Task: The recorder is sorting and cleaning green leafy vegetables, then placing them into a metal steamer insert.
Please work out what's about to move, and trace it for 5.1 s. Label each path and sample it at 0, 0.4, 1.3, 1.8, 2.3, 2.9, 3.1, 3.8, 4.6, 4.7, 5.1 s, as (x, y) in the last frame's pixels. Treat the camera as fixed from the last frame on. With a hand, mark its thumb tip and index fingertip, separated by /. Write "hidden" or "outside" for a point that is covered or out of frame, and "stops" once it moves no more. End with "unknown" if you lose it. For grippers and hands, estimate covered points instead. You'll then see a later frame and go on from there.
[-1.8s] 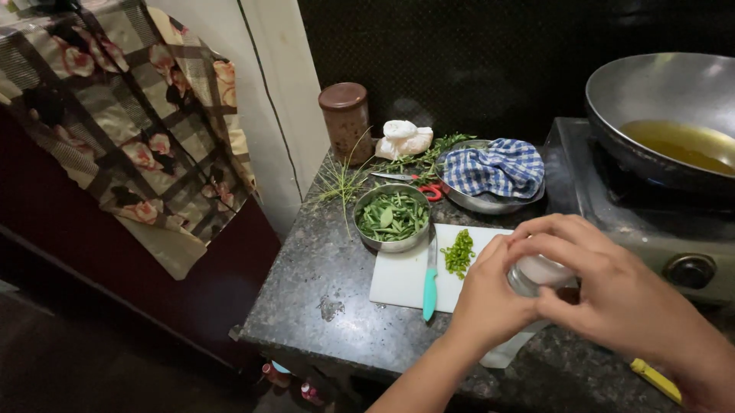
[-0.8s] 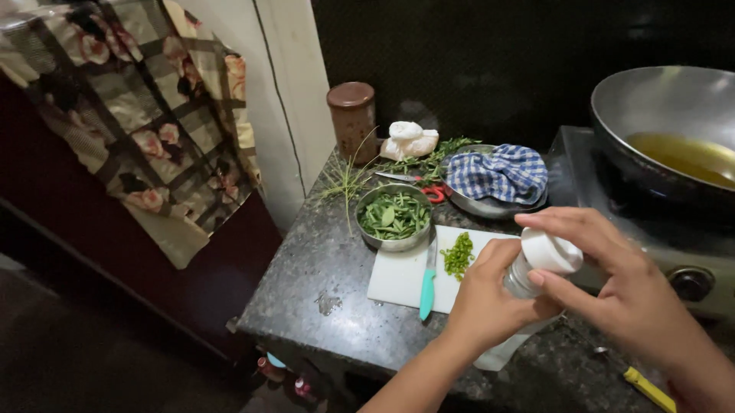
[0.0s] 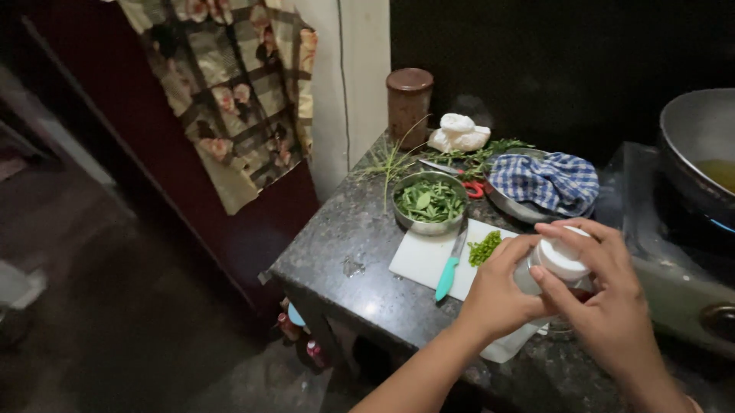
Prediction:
clear plastic water bottle: (532, 294) (531, 290) (479, 244) (434, 214) (411, 193) (446, 194) (454, 198) (455, 242) (464, 259) stops
white bottle cap: (566, 252) (568, 252) (552, 203) (499, 201) hidden hidden hidden hidden hidden hidden hidden
left hand: (566, 297)/(542, 240) (566, 298)/(539, 236) (487, 275)/(475, 217) (440, 237)/(435, 185) (423, 211)/(411, 160) (427, 179)/(419, 137) (432, 178)/(426, 144) (440, 202)/(438, 184) (449, 227)/(447, 210) stops
right hand: (537, 274)/(542, 229) (539, 270)/(547, 226) (531, 215)/(559, 188) (490, 206)/(490, 183) (477, 202)/(467, 191) (427, 264)/(439, 237) (438, 269)/(446, 243) (466, 280)/(480, 241) (478, 299)/(485, 258) (477, 297)/(483, 257) (472, 293)/(479, 258)

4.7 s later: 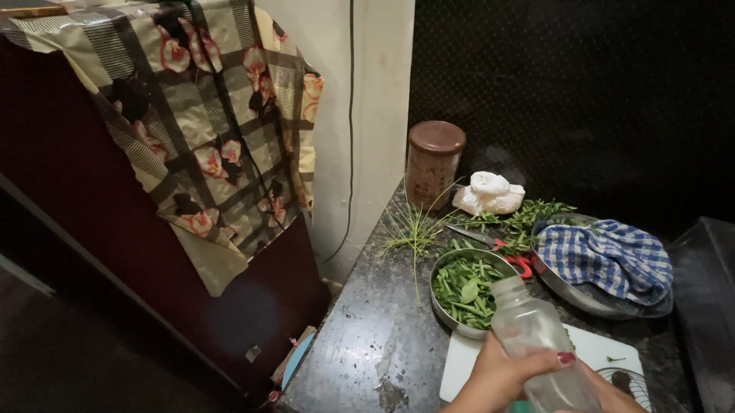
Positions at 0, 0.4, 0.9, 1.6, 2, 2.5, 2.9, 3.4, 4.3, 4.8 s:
left hand: (560, 358)/(533, 318) (557, 358)/(543, 324) (555, 354)/(546, 332) (554, 356)/(544, 337) (554, 349)/(544, 335) (549, 336)/(544, 328) (550, 330)/(545, 325) (549, 328)/(543, 327) (555, 332)/(548, 331) (554, 332)/(550, 333)
right hand: (558, 406)/(550, 346) (553, 404)/(545, 346) (554, 401)/(543, 349) (553, 403)/(539, 351) (554, 394)/(544, 354) (549, 386)/(548, 350) (549, 374)/(551, 353) (549, 373)/(558, 353) (552, 378)/(556, 360) (556, 379)/(577, 354)

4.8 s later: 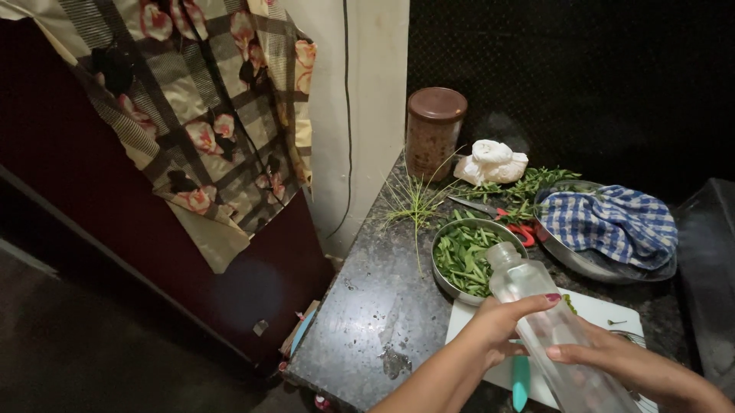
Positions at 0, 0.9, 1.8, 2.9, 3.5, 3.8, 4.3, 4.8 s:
clear plastic water bottle: (554, 337) (554, 337) (555, 338) (557, 339) (554, 325) (552, 292) (548, 292) (526, 293)
white bottle cap: hidden hidden hidden hidden (568, 333) (597, 292) (583, 200) (563, 243)
left hand: (550, 299)/(547, 300) (551, 301)/(548, 301) (552, 300)/(550, 302) (554, 301)/(549, 303) (562, 298)/(546, 282) (587, 310)/(534, 246) (588, 321)/(538, 236) (548, 332)/(528, 247)
right hand: (552, 344)/(575, 320) (556, 345)/(575, 321) (554, 344)/(575, 321) (557, 342)/(582, 323) (554, 344)/(565, 315) (568, 320)/(571, 270) (599, 226)/(566, 194) (552, 243)/(529, 202)

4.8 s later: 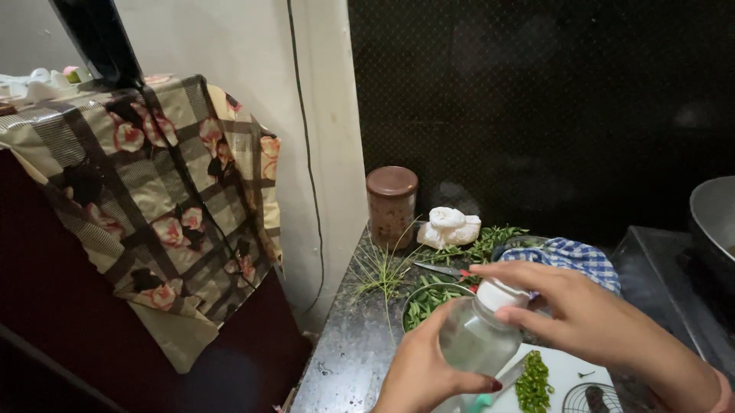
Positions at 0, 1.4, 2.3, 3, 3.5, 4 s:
clear plastic water bottle: (474, 350) (435, 331) (436, 330) (390, 328) (366, 312) (362, 317)
white bottle cap: (503, 296) (462, 286) (464, 287) (394, 263) (360, 255) (355, 262)
pile of green leaves: (430, 309) (430, 309) (430, 309) (430, 309) (430, 309) (478, 340)
round steel bowl: (432, 313) (432, 313) (432, 313) (432, 313) (457, 336) (475, 346)
left hand: (495, 388)/(471, 304) (448, 365)/(427, 285) (447, 368)/(430, 285) (413, 335)/(370, 275) (394, 331)/(337, 291) (430, 352)/(428, 319)
right hand: (483, 302)/(463, 264) (457, 309)/(449, 265) (459, 305)/(459, 267) (457, 316)/(459, 272) (487, 369)/(494, 365) (499, 375)/(511, 351)

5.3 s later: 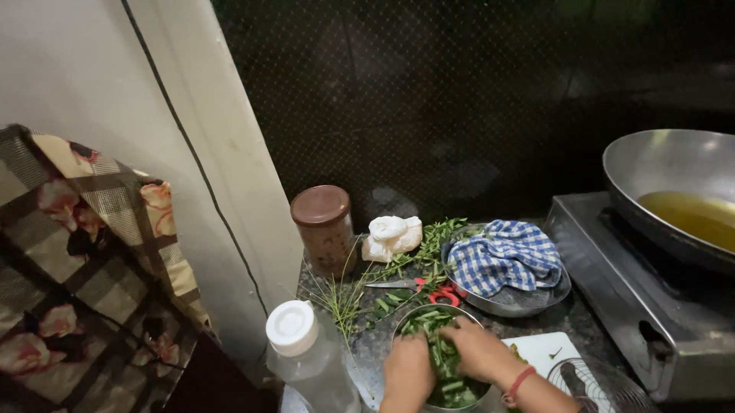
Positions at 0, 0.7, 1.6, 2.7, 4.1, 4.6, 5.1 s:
pile of green leaves: (443, 354) (478, 342) (502, 349) (514, 345) (487, 352) (474, 343) (478, 343)
left hand: (420, 361)/(421, 345) (435, 364)/(435, 347) (424, 349)/(430, 333) (451, 360)/(433, 339) (442, 358)/(422, 328) (447, 366)/(427, 337) (444, 354)/(427, 326)
right hand: (461, 364)/(438, 331) (463, 359)/(446, 333) (468, 328)/(451, 321) (466, 330)/(458, 321) (451, 357)/(438, 322) (456, 364)/(444, 330) (454, 358)/(439, 326)

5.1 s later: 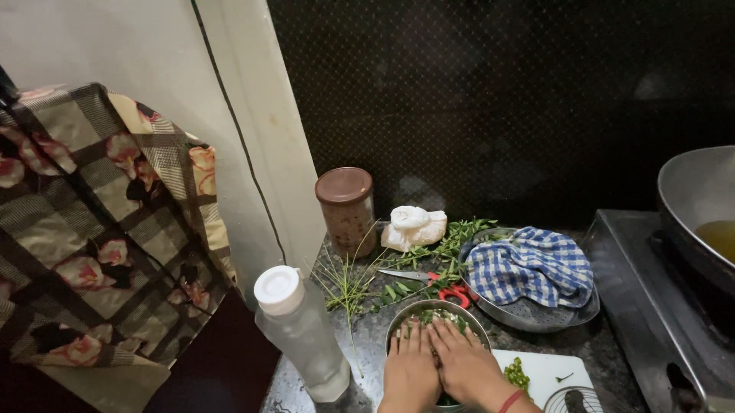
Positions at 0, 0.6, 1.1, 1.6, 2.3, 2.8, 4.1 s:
left hand: (433, 354)/(422, 324) (427, 356)/(423, 344) (437, 364)/(420, 338) (431, 383)/(419, 343) (416, 343)/(416, 325) (432, 361)/(421, 330) (420, 386)/(419, 382)
right hand: (440, 360)/(433, 326) (449, 351)/(442, 343) (445, 362)/(444, 344) (445, 384)/(443, 334) (442, 350)/(439, 344) (438, 372)/(430, 332) (455, 388)/(451, 387)

